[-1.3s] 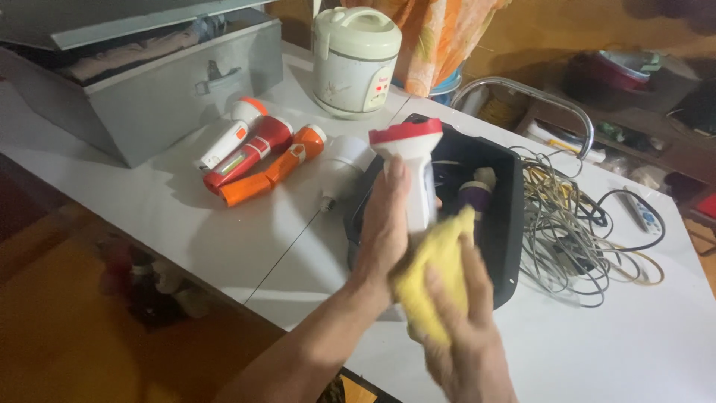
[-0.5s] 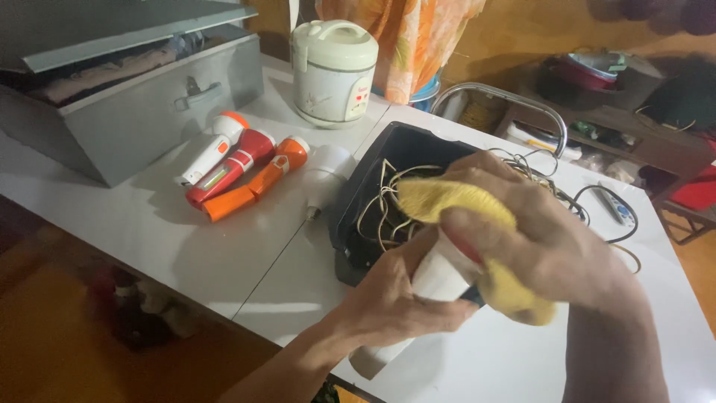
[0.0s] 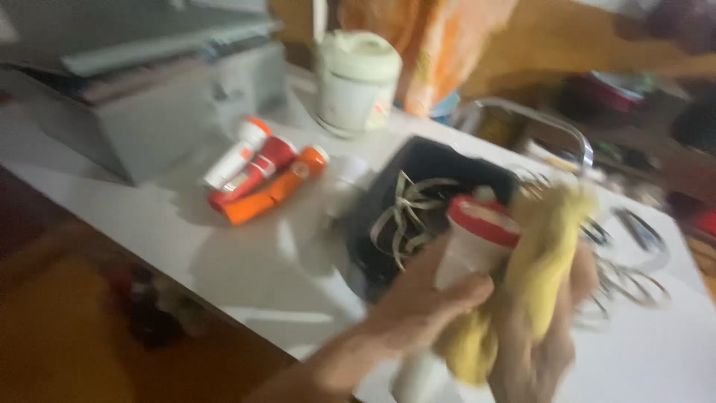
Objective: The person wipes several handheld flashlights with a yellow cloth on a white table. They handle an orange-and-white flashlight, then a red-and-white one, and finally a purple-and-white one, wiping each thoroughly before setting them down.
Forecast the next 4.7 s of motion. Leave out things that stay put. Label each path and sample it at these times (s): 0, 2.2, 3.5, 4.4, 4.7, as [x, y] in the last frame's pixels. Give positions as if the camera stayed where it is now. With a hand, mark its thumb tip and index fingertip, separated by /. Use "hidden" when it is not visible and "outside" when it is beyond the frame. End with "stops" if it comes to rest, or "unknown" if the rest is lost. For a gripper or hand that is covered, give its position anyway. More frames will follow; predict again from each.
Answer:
white flashlight with red rim: [456, 291] [421, 247] [451, 281] [427, 257] [424, 250]
yellow cloth: [535, 269] hidden [483, 265] [483, 349] [445, 304]
left hand: [499, 286]/[502, 237] [385, 219]/[412, 183] [438, 218]/[470, 197] [408, 194]/[449, 223] [396, 211]/[420, 213]

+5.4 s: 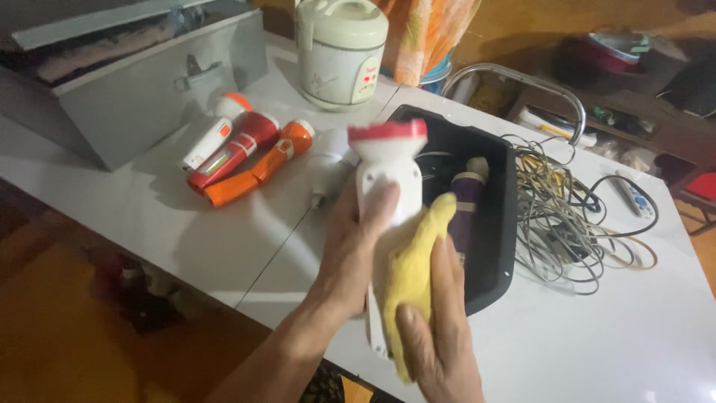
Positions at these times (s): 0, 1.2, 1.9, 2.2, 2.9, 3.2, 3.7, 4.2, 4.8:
white flashlight with red rim: [389, 233] [399, 207] [385, 216] [404, 213] [401, 223] [415, 247] [412, 229] [427, 280] [448, 283]
yellow cloth: [414, 278] [412, 270] [423, 291] [440, 282] [518, 279] [432, 211] [429, 254] [565, 188] [524, 205]
left hand: [394, 194]/[400, 174] [367, 163]/[406, 161] [356, 149]/[387, 145] [363, 146]/[406, 147] [371, 139]/[396, 158] [384, 168]/[437, 166] [411, 182]/[423, 167] [477, 274]/[463, 210] [497, 319]/[497, 232]
right hand: [405, 303]/[440, 239] [389, 325]/[397, 282] [409, 311]/[438, 238] [388, 326]/[448, 281] [493, 318]/[514, 258] [416, 270]/[442, 206] [423, 290]/[441, 235] [578, 242]/[587, 199] [465, 243]/[487, 205]

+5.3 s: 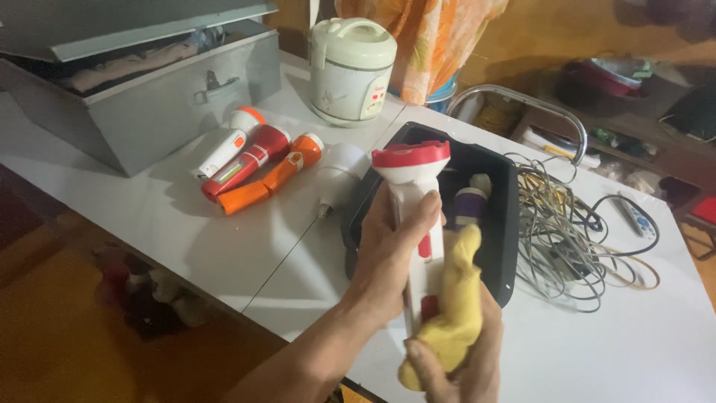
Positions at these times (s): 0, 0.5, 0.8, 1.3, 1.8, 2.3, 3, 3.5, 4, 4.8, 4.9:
white flashlight with red rim: [422, 249] [422, 264] [455, 240] [423, 231] [427, 245] [437, 231] [434, 259] [487, 307] [635, 309] [614, 356] [613, 356]
yellow cloth: [453, 308] [457, 353] [500, 321] [456, 307] [459, 305] [501, 308] [464, 311] [524, 298] outside [708, 369] [706, 368]
left hand: [433, 203]/[433, 188] [404, 217]/[452, 177] [420, 221]/[465, 187] [445, 194]/[413, 173] [448, 213]/[438, 180] [409, 191]/[419, 171] [436, 206]/[436, 193] [513, 257]/[499, 231] [694, 265]/[667, 273] [668, 343]/[618, 309] [667, 343]/[617, 308]
right hand: [417, 338]/[467, 282] [476, 345]/[422, 309] [470, 334]/[452, 300] [426, 339]/[479, 293] [456, 302]/[463, 267] [484, 321]/[470, 291] [469, 334]/[479, 264] [534, 305]/[517, 276] outside/[635, 398] [711, 361]/[710, 352] [710, 358]/[709, 351]

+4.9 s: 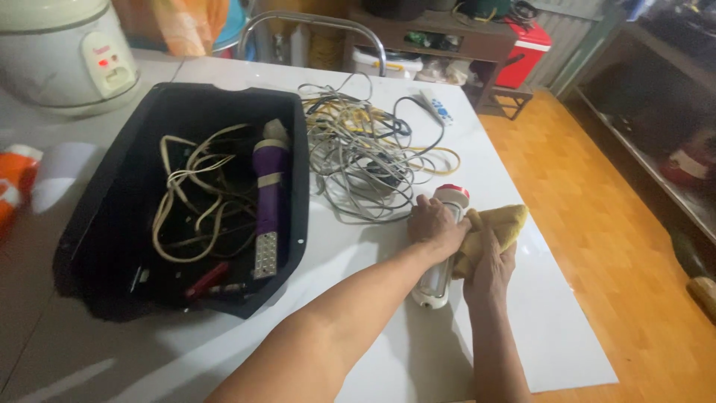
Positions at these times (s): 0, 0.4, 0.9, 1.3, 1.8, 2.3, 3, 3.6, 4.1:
white flashlight with red rim: [440, 249] [438, 239] [434, 233] [415, 233] [405, 259] stops
yellow cloth: [492, 233] [483, 226] [485, 230] [500, 229] [516, 228] [531, 228] [230, 265] [192, 251] [273, 213]
purple-and-white flashlight: [268, 201] [268, 201] [268, 201] [268, 201] [268, 201] [252, 195] [167, 191] [18, 256] [73, 293]
left hand: [470, 220]/[433, 204] [466, 210]/[422, 189] [469, 216]/[431, 188] [479, 219]/[457, 204] [265, 185]/[247, 166] [273, 194]/[258, 193] [170, 141]/[247, 154] [62, 197]/[182, 166] [160, 256]/[206, 193]
right hand: [491, 225]/[493, 216] [474, 218]/[480, 215] [468, 229]/[468, 235] [480, 225]/[472, 219] unknown

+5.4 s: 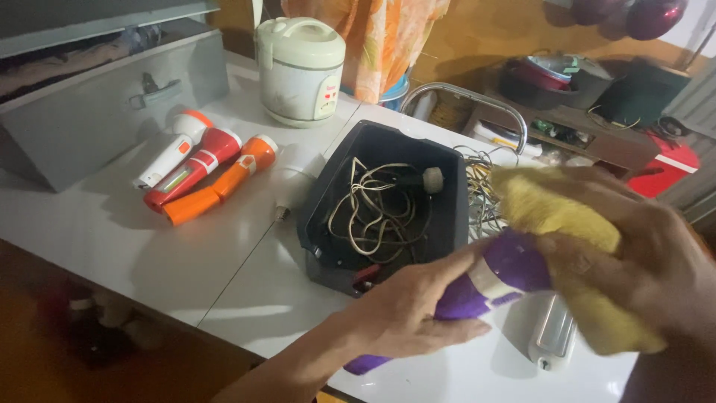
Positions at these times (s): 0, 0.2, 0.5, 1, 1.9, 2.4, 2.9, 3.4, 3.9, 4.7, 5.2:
yellow cloth: [571, 241] [592, 246] [607, 195] [486, 246] [465, 293] [490, 295] [492, 211] [443, 267] [521, 219] [558, 198] [528, 188]
purple-and-white flashlight: [470, 293] [478, 296] [486, 281] [464, 249] [440, 246] [422, 223] [445, 251] [444, 223] [457, 257] [472, 271] [461, 265]
left hand: [489, 332]/[499, 236] [492, 344]/[506, 259] [504, 327]/[504, 220] [448, 234]/[465, 204] [456, 228]/[436, 208] [390, 184]/[428, 187] [436, 219]/[443, 188] [433, 205]/[438, 174] [456, 249]/[450, 190] [456, 263]/[461, 201] [462, 265]/[462, 257]
right hand: [544, 237]/[534, 186] [555, 238]/[518, 212] [585, 197]/[539, 206] [491, 280]/[509, 240] [471, 272]/[464, 247] [434, 308]/[455, 245] [488, 191]/[530, 144] [433, 261]/[474, 201] [543, 202]/[531, 184] [572, 180]/[578, 148] [506, 192]/[525, 155]

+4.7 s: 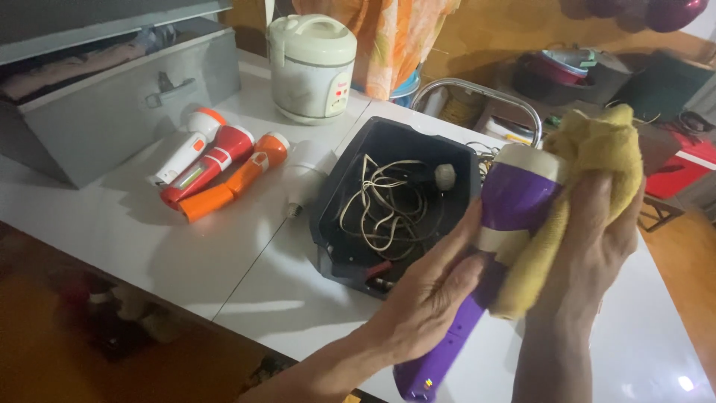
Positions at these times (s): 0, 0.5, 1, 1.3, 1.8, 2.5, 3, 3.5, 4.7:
yellow cloth: [576, 196] [545, 185] [516, 265] [494, 249] [503, 263] [586, 245] [430, 318] [478, 329] [442, 290]
purple-and-white flashlight: [487, 269] [475, 264] [475, 248] [470, 238] [458, 254] [491, 277] [420, 207] [434, 205] [435, 216]
left hand: [470, 260]/[475, 199] [476, 263]/[475, 255] [472, 253]/[471, 200] [471, 246]/[467, 186] [470, 263]/[460, 202] [504, 313]/[491, 223] [427, 192]/[422, 161] [428, 171]/[440, 166] [413, 194]/[442, 179]
right hand: [592, 177]/[597, 145] [522, 189]/[542, 152] [527, 229]/[539, 206] [484, 249]/[528, 203] [497, 259]/[521, 213] [622, 199]/[579, 167] [410, 348]/[427, 287] [491, 307]/[489, 268] [431, 313]/[439, 240]

